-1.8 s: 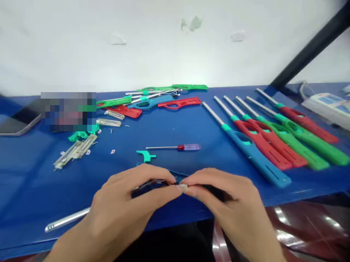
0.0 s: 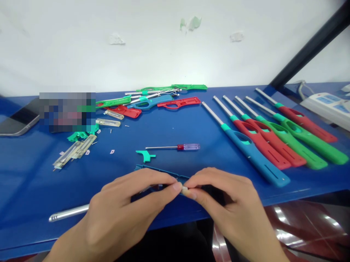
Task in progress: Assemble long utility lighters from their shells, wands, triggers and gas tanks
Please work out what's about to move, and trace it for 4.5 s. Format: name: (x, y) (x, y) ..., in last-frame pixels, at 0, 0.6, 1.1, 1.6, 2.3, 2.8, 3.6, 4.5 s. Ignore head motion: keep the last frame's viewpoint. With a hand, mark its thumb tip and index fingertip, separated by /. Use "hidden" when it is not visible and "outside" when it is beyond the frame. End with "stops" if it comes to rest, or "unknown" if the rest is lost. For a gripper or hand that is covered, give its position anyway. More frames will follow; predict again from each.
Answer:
left hand: (158, 185)/(180, 192) (156, 191)/(178, 198) (155, 188)/(180, 197) (155, 192)/(180, 199) (150, 188)/(179, 200) (150, 189)/(179, 200) (150, 191)/(180, 203) (157, 189)/(180, 191)

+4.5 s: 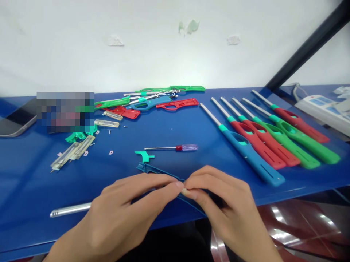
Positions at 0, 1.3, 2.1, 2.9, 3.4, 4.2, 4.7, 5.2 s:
metal wand with green collar and wired igniter: (83, 207) (86, 203) (98, 186) (100, 185) (101, 184) (100, 183) (103, 183) (105, 183)
left hand: (156, 188)/(179, 190) (173, 195)/(180, 194) (174, 187)/(179, 189) (172, 182)/(180, 192) (170, 184)/(181, 193) (167, 187)/(179, 192) (169, 188)/(182, 194) (166, 190)/(184, 192)
right hand: (187, 188)/(184, 195) (187, 188)/(182, 192) (190, 185)/(182, 187) (190, 183)/(184, 187) (190, 183)/(186, 189) stops

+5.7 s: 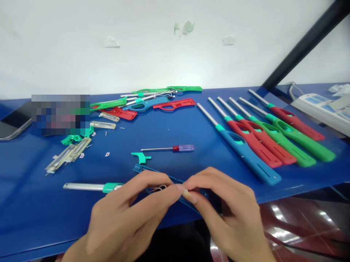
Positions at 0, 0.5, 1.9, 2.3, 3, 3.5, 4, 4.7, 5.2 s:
metal wand with green collar and wired igniter: (98, 188) (94, 186) (90, 188) (87, 187) (93, 187) (94, 187) stops
left hand: (157, 190)/(178, 193) (156, 188)/(177, 187) (150, 187)/(120, 230) (147, 182)/(119, 225) (158, 190)/(134, 230) (160, 191)/(137, 232) (161, 195)/(139, 240) (193, 210)/(152, 234) (158, 194)/(137, 242)
right hand: (186, 187)/(184, 192) (191, 213)/(189, 212) (187, 214)/(179, 220) (183, 224)/(182, 235) (187, 189)/(184, 191) (187, 189)/(182, 191) (189, 191)/(180, 196) (189, 191)/(181, 200) (196, 196)/(182, 200)

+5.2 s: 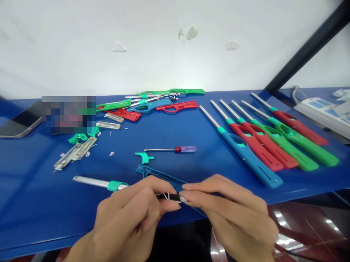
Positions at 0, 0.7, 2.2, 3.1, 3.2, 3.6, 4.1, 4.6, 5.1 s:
metal wand with green collar and wired igniter: (104, 184) (105, 184) (100, 188) (107, 189) (107, 190) (105, 193) stops
open blue lighter shell half: (177, 186) (177, 186) (177, 186) (177, 186) (181, 183) stops
left hand: (161, 193)/(141, 238) (159, 194)/(156, 228) (165, 185)/(176, 189) (169, 191)/(181, 193) (167, 191)/(181, 193) (161, 199)/(179, 200) (171, 190)/(182, 194) (173, 190)/(182, 191) (176, 193)/(188, 195)
right hand: (198, 197)/(184, 199) (198, 194)/(183, 200) (200, 185)/(187, 193) (196, 187)/(193, 203) (197, 187)/(193, 205) (195, 185)/(192, 205) (196, 182)/(203, 210) (196, 183)/(199, 208) (193, 184)/(191, 204)

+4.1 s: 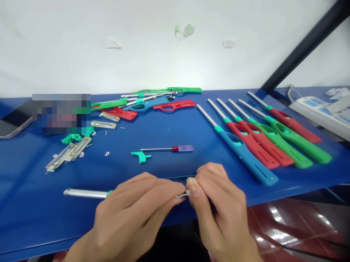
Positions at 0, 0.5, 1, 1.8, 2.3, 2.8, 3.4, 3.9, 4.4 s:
metal wand with green collar and wired igniter: (98, 194) (99, 195) (98, 196) (97, 195) (91, 200) (89, 200) (81, 203) (89, 193) (88, 193)
left hand: (167, 190)/(178, 194) (170, 190)/(178, 190) (172, 193)/(184, 195) (164, 192)/(177, 205) (159, 189)/(173, 195) (164, 188)/(175, 195) (160, 192)/(172, 193) (157, 191)/(173, 199) (158, 189)/(175, 198)
right hand: (192, 181)/(199, 210) (192, 182)/(196, 207) (189, 183)/(188, 203) (186, 187)/(181, 206) (185, 189)/(179, 199) (186, 189)/(177, 199) (183, 189)/(176, 197) (185, 191)/(179, 202) (191, 187)/(180, 199)

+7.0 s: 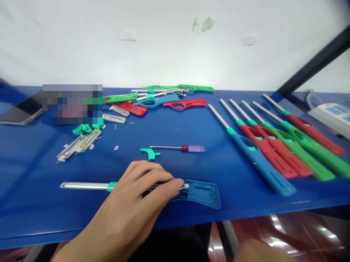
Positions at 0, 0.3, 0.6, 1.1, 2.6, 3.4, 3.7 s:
metal wand with green collar and wired igniter: (102, 187) (101, 188) (100, 189) (98, 190) (113, 197) (120, 189) (98, 189)
open blue lighter shell half: (187, 191) (185, 188) (182, 184) (181, 183) (173, 184) (172, 187) (171, 190)
left hand: (163, 191)/(184, 185) (162, 192)/(185, 192) (164, 193)/(184, 194) (166, 194)/(180, 193) (131, 199)/(137, 180) (128, 193)/(132, 182) (126, 189)/(139, 177)

